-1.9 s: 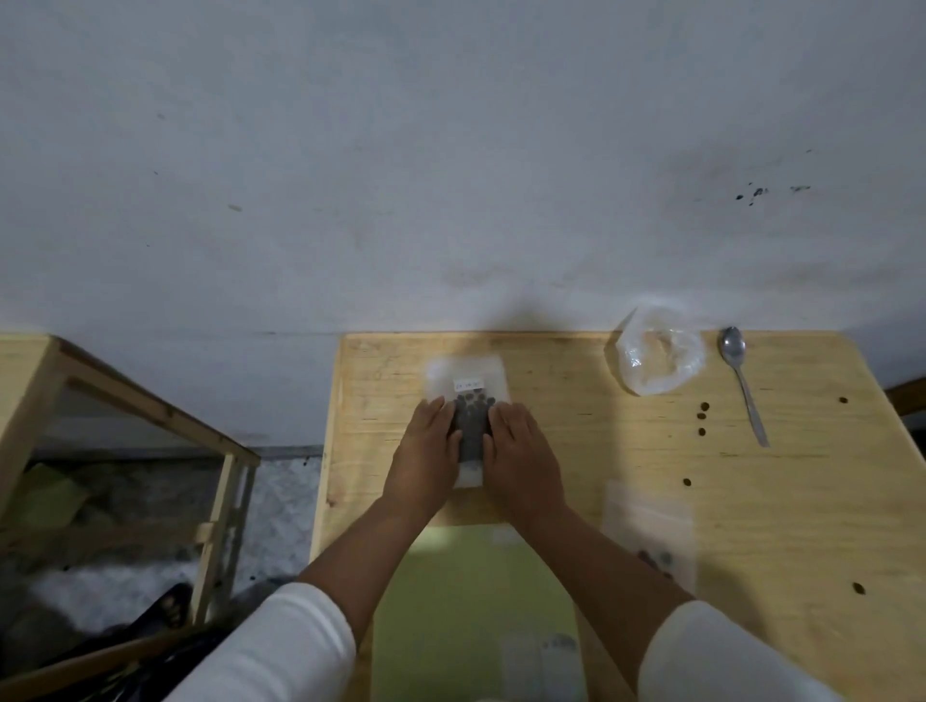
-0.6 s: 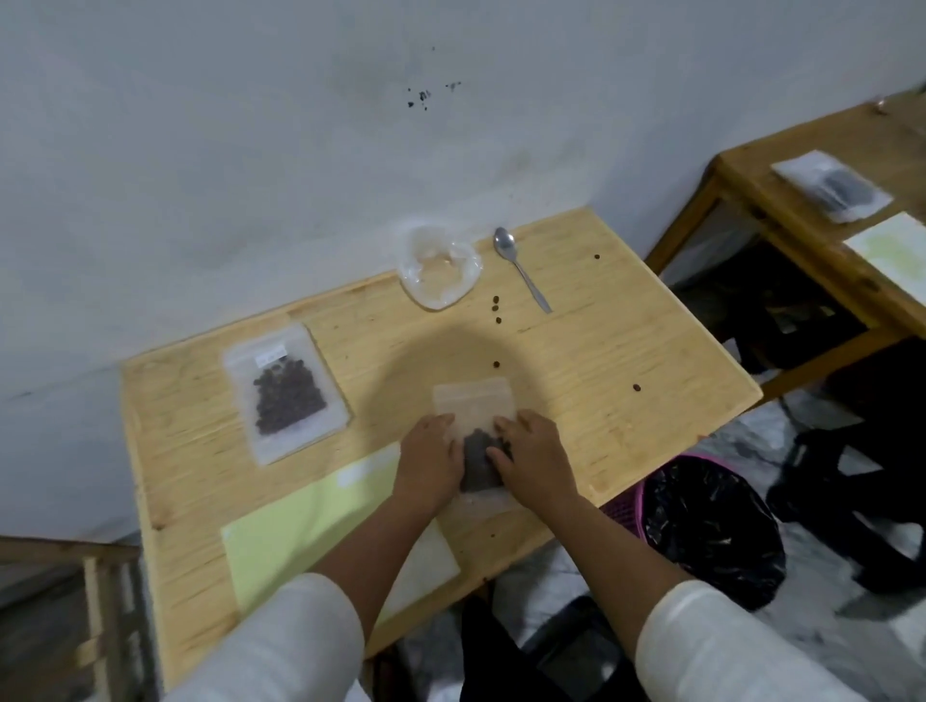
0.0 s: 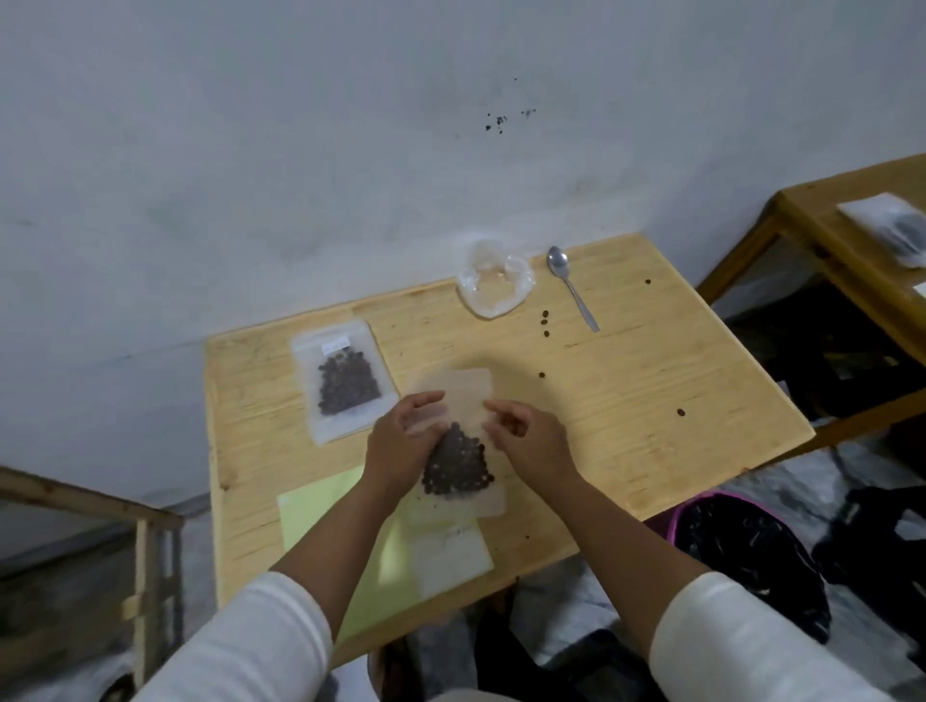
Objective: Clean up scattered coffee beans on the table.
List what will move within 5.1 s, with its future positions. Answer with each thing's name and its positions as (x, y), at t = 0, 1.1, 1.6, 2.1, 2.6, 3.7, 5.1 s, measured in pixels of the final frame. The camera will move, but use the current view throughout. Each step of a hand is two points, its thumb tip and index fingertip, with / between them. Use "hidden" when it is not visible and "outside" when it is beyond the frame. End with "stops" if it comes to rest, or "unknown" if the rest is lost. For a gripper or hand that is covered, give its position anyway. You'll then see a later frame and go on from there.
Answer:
translucent zip pouch of coffee beans: (456, 446) (309, 474) (277, 463) (263, 443) (264, 443) (344, 372) (341, 374)
left hand: (447, 419)/(445, 392) (288, 440)/(269, 393) (240, 398)/(236, 382) (224, 387)/(217, 365) (224, 390)/(211, 366) (332, 375)/(311, 357) (517, 432)/(498, 407)
right hand: (486, 423)/(484, 400) (305, 406)/(308, 410) (271, 399)/(263, 366) (286, 409)/(274, 368) (295, 403)/(281, 365) (374, 364)/(375, 351) (544, 438)/(539, 434)

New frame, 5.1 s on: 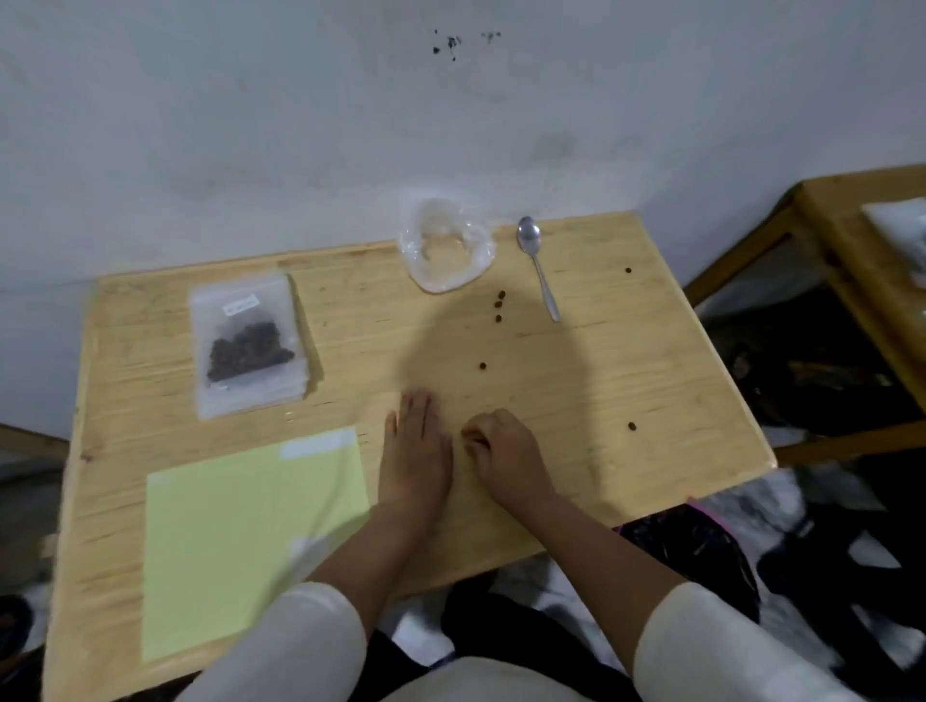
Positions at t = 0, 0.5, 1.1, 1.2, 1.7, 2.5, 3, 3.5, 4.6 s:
left hand: (444, 430)/(430, 397) (472, 414)/(442, 383) (470, 412)/(443, 380) (472, 413)/(442, 381) (455, 369)/(430, 334) (462, 364)/(438, 336) (483, 330)/(454, 301) stops
right hand: (472, 441)/(468, 434) (634, 419)/(633, 410) (631, 423)/(631, 424) (617, 410)/(615, 408) (504, 364)/(499, 357) (506, 335)/(504, 340) (503, 314)/(496, 307) (502, 322)/(504, 325) (501, 304)/(498, 308)

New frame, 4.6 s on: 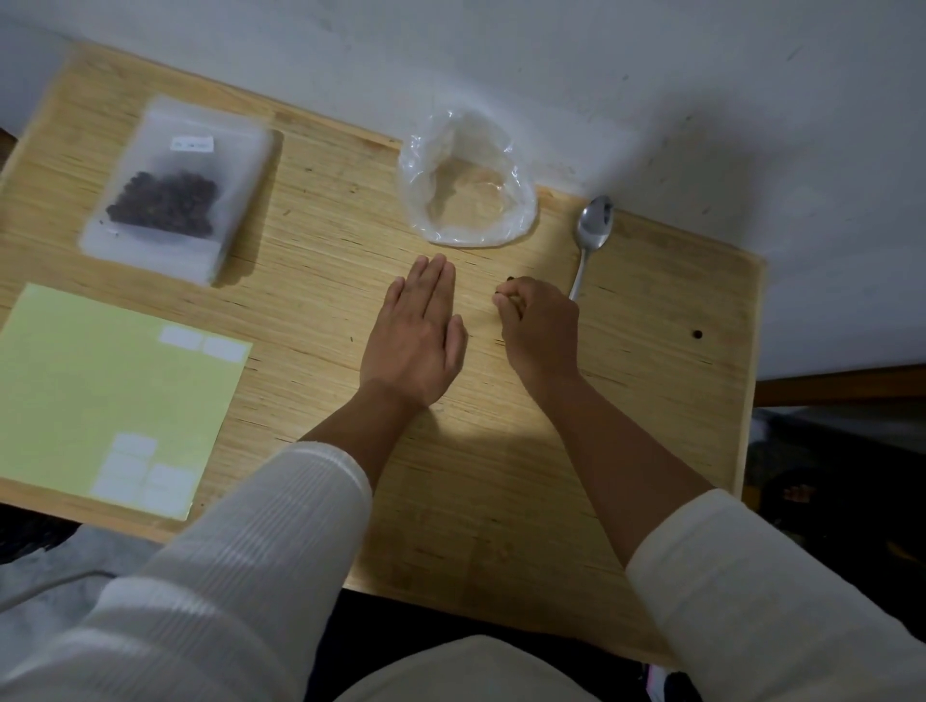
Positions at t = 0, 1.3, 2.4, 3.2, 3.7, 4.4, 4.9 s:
left hand: (458, 316)/(444, 264) (458, 319)/(449, 267) (655, 355)/(661, 314) (654, 452)/(655, 401) (658, 631)/(675, 579) (657, 628)/(681, 583) (697, 644)/(755, 604)
right hand: (499, 293)/(495, 295) (516, 291)/(513, 288) (702, 331)/(701, 324) (700, 466)/(690, 462) (692, 700)/(683, 682) outside outside

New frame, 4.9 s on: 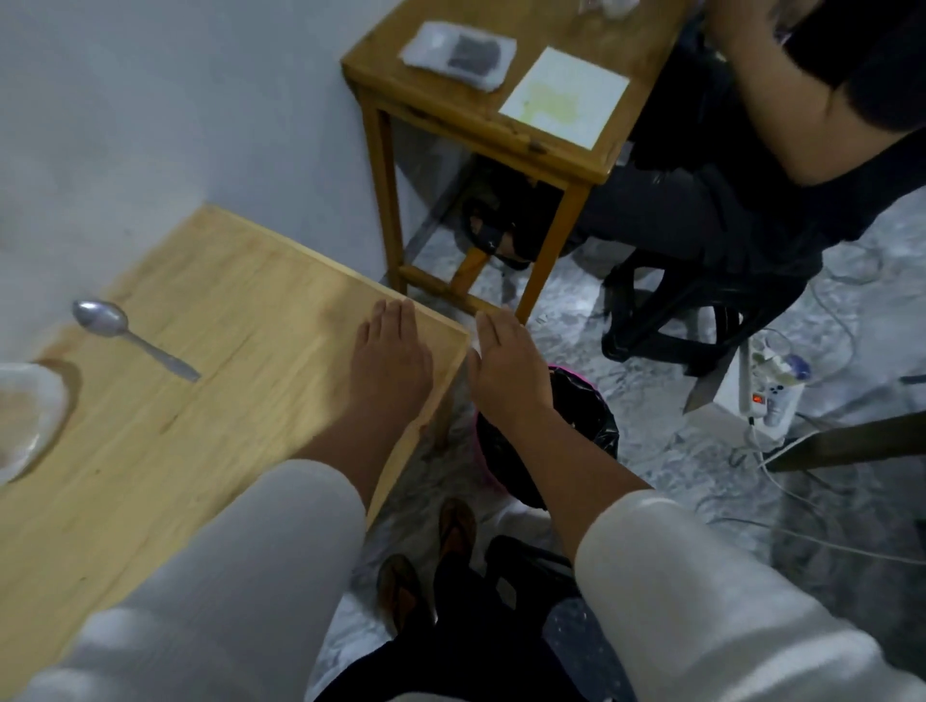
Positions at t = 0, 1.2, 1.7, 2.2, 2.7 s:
open clear plastic bag: (23, 420) (23, 420) outside (5, 400) (301, 292)
left hand: (420, 340)/(401, 295) (71, 516)/(29, 517) (70, 515)/(18, 511) (88, 514)/(40, 499) (293, 418)/(280, 391)
right hand: (471, 342)/(486, 304) (58, 425)/(24, 395) (44, 426)/(34, 413) (73, 425)/(75, 421) (337, 351)/(337, 348)

